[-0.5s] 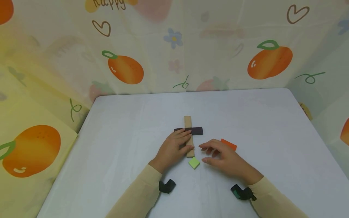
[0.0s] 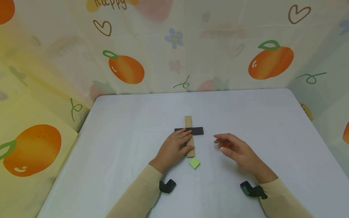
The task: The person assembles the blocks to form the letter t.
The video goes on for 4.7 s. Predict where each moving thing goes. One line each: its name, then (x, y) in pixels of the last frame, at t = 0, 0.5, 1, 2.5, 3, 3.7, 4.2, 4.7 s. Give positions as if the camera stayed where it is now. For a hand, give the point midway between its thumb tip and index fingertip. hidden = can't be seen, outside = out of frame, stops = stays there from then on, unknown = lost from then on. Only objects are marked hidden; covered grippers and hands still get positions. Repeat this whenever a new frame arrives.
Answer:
orange rectangular block: (227, 145) (227, 145) (228, 146) (221, 151) (216, 159) (210, 165) stops
right hand: (215, 142) (233, 133) (223, 142) (215, 151) (210, 159) (204, 165) (203, 166) (204, 163)

